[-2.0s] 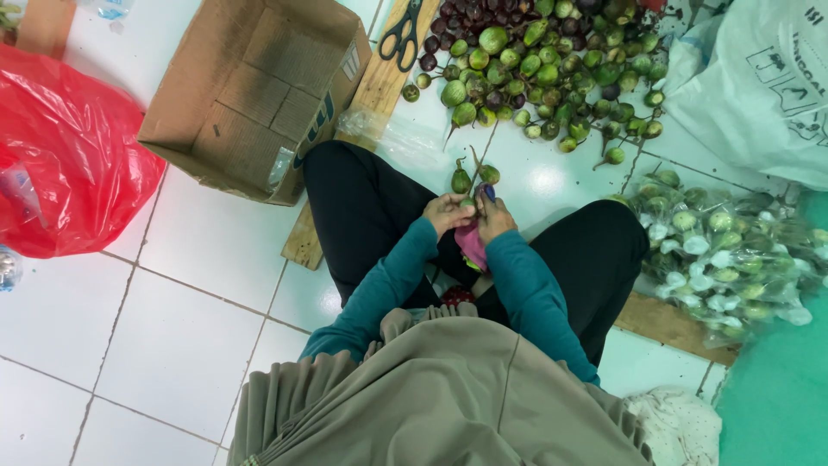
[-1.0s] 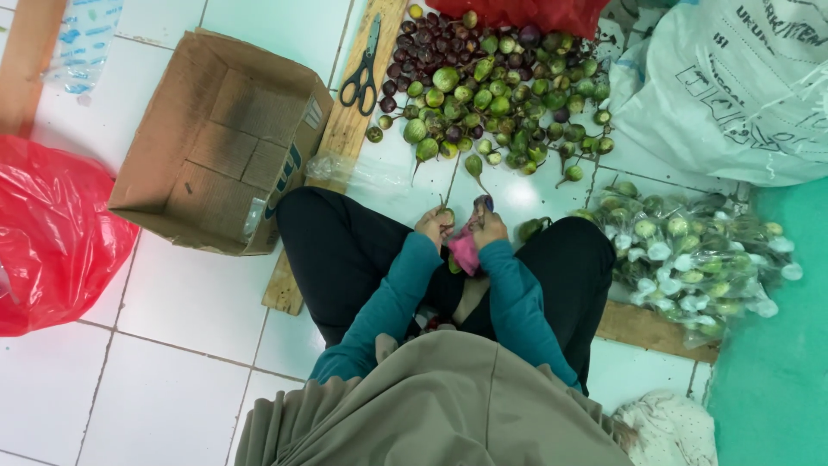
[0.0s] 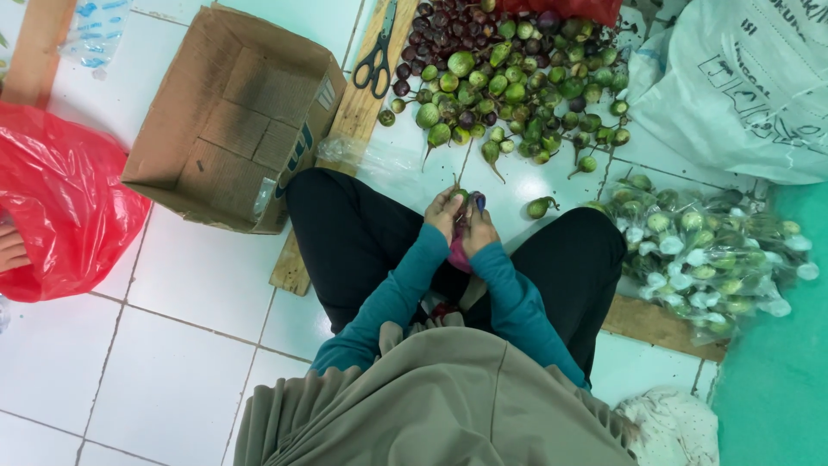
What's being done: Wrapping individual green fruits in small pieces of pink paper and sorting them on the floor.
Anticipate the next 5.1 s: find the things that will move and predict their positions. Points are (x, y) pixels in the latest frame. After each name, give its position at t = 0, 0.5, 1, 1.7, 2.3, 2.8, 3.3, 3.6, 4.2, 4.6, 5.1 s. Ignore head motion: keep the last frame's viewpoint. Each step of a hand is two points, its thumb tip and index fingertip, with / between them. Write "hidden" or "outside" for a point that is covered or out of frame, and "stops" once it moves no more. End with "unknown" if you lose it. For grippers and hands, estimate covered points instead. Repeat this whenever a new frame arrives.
pink cloth: (462, 246) (466, 243) (495, 223) (490, 210) (489, 237) (466, 236) (459, 242) (480, 236) (457, 241) (484, 225) (490, 225)
small green eggplant: (458, 197) (459, 194) (449, 205) (446, 214) (441, 214) (449, 203) (452, 212) (443, 213) stops
left hand: (461, 193)/(456, 185) (465, 191)/(456, 181) (454, 203)/(447, 194) (453, 212)/(444, 203) (443, 203)/(445, 202) (451, 201)/(446, 198) (456, 211)/(450, 198) (449, 212)/(449, 198) (452, 214)/(441, 192) stops
right hand: (465, 226)/(472, 203) (476, 217)/(473, 214) (523, 195)/(522, 196) (505, 168)/(505, 157) (449, 235)/(452, 209) (476, 221)/(481, 204) (465, 221)/(468, 208) (451, 235)/(453, 214) (465, 219)/(465, 210) stops

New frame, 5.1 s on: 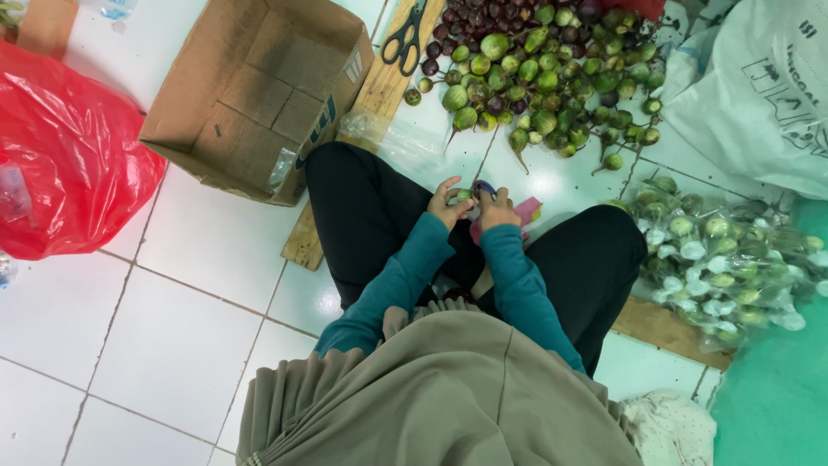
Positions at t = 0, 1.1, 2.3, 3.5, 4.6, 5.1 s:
pink cloth: (510, 215) (502, 218) (503, 216) (482, 225) (506, 221) (508, 221)
small green eggplant: (461, 198) (457, 200) (458, 200) (485, 182) (485, 182) (462, 175)
clear plastic bag: (393, 137) (393, 137) (393, 137) (397, 143) (479, 182) (481, 182)
left hand: (472, 200)/(461, 179) (468, 204)/(459, 188) (462, 191)/(459, 187) (461, 168)/(452, 156) (484, 164)/(483, 162) (484, 167)/(488, 163)
right hand: (482, 203)/(482, 196) (476, 215)/(475, 190) (473, 219)/(466, 193) (483, 189)/(490, 196) (506, 186)/(514, 184) (509, 182)/(513, 179)

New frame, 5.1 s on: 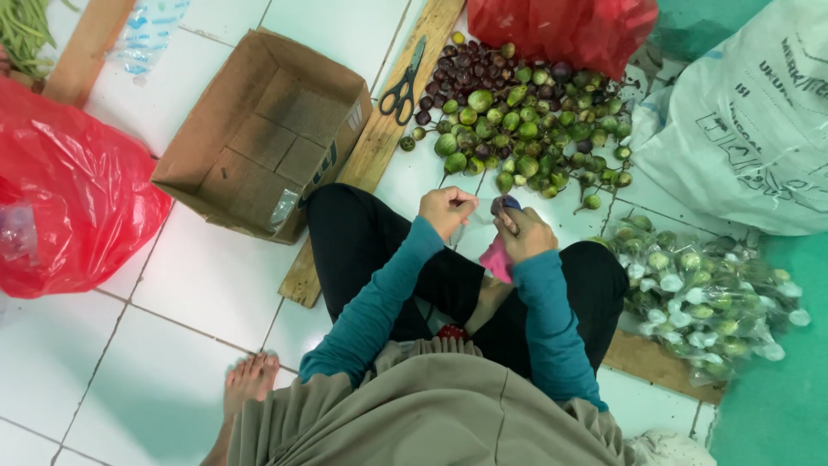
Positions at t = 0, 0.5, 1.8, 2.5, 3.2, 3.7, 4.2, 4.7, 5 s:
pink cloth: (497, 255) (498, 259) (505, 247) (504, 247) (484, 249) (473, 266) stops
small green eggplant: (454, 213) (440, 210) (407, 214) stops
small green eggplant: hidden hidden hidden hidden (482, 226) (471, 238) stops
clear plastic bag: (471, 220) (418, 190) (372, 188) stops
left hand: (474, 205)/(477, 202) (391, 182)/(394, 172) (473, 143)/(474, 131) (505, 145)/(504, 130) (485, 233)/(487, 215) (475, 242)/(477, 227) (470, 246)/(466, 232) (473, 246)/(472, 233) (474, 244)/(473, 227)
right hand: (497, 220)/(501, 217) (499, 225)/(507, 222) (513, 214)/(513, 216) (515, 216)/(517, 216) (495, 239)/(496, 216) (482, 248)/(482, 223) (479, 253)/(479, 229) (477, 253)/(479, 233) (479, 247)/(482, 229)

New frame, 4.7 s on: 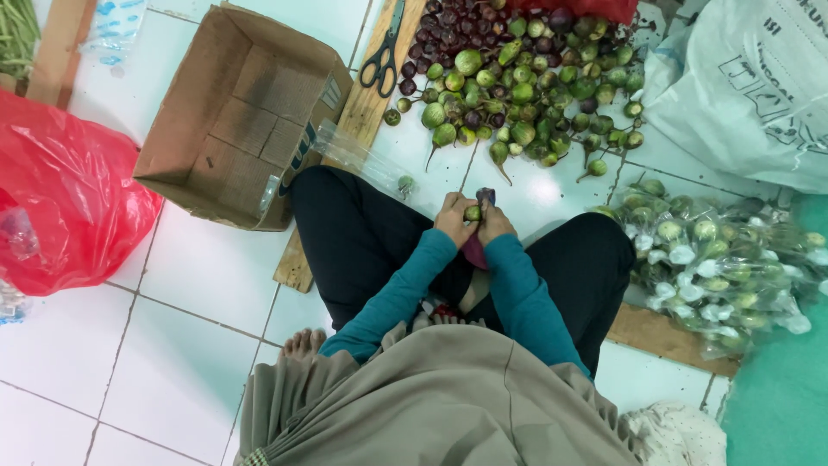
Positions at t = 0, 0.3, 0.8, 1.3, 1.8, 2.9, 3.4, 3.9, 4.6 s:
small green eggplant: (472, 212) (476, 208) (465, 203) (456, 200) (462, 196) (462, 196) (458, 193) (461, 192) (465, 199)
left hand: (476, 216)/(476, 202) (478, 213)/(477, 195) (470, 205)/(465, 195) (460, 199)/(458, 189) (463, 195)/(462, 188) (458, 193)/(460, 181) (459, 195)/(457, 178) (460, 196)/(461, 179) (470, 203)/(464, 179)
right hand: (482, 223)/(485, 200) (485, 216)/(487, 197) (478, 218)/(479, 192) (470, 226)/(471, 205) (470, 222)/(476, 196) (466, 231)/(474, 214) (468, 235)/(474, 214) (470, 231)/(471, 208) (478, 226)/(480, 207)

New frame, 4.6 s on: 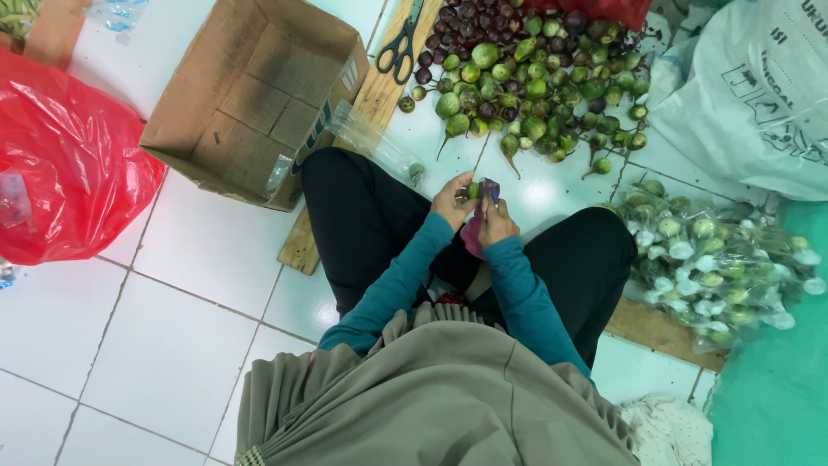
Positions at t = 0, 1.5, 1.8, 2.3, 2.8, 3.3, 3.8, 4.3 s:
left hand: (477, 194)/(471, 170) (476, 202)/(472, 184) (467, 197)/(465, 178) (463, 193)/(462, 176) (475, 206)/(466, 187) (470, 207)/(469, 188) (466, 207)/(465, 189) (464, 194)/(457, 179)
right hand: (482, 217)/(485, 199) (479, 220)/(484, 205) (474, 225)/(476, 206) (470, 227)/(471, 208) (473, 225)/(476, 206) stops

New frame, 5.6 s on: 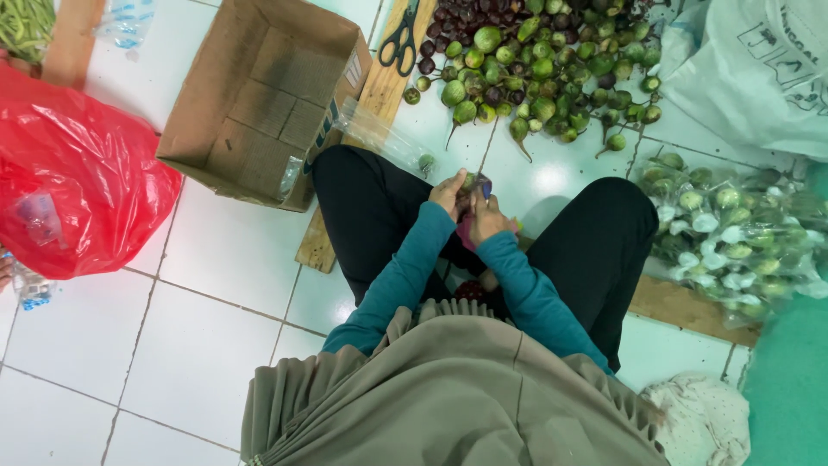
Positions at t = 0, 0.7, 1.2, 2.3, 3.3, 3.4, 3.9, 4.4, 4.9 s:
pink cloth: (468, 228) (473, 223) (476, 219) (476, 211) (476, 215) (477, 218) (484, 213) (477, 215) (471, 223)
left hand: (469, 168)/(466, 174) (472, 178)/(471, 171) (474, 176)/(471, 167) (475, 168)/(474, 158) (474, 183)/(472, 163) (469, 183)/(465, 159) (470, 186)/(462, 162) (473, 177)/(473, 168) (473, 179)/(472, 166)
right hand: (472, 218)/(476, 193) (481, 209)/(479, 184) (480, 205)/(483, 177) (483, 198)/(486, 173) (482, 200)/(476, 178) (477, 203)/(472, 180) (497, 197)/(496, 181) (482, 202)/(484, 175) (474, 206)/(481, 189)

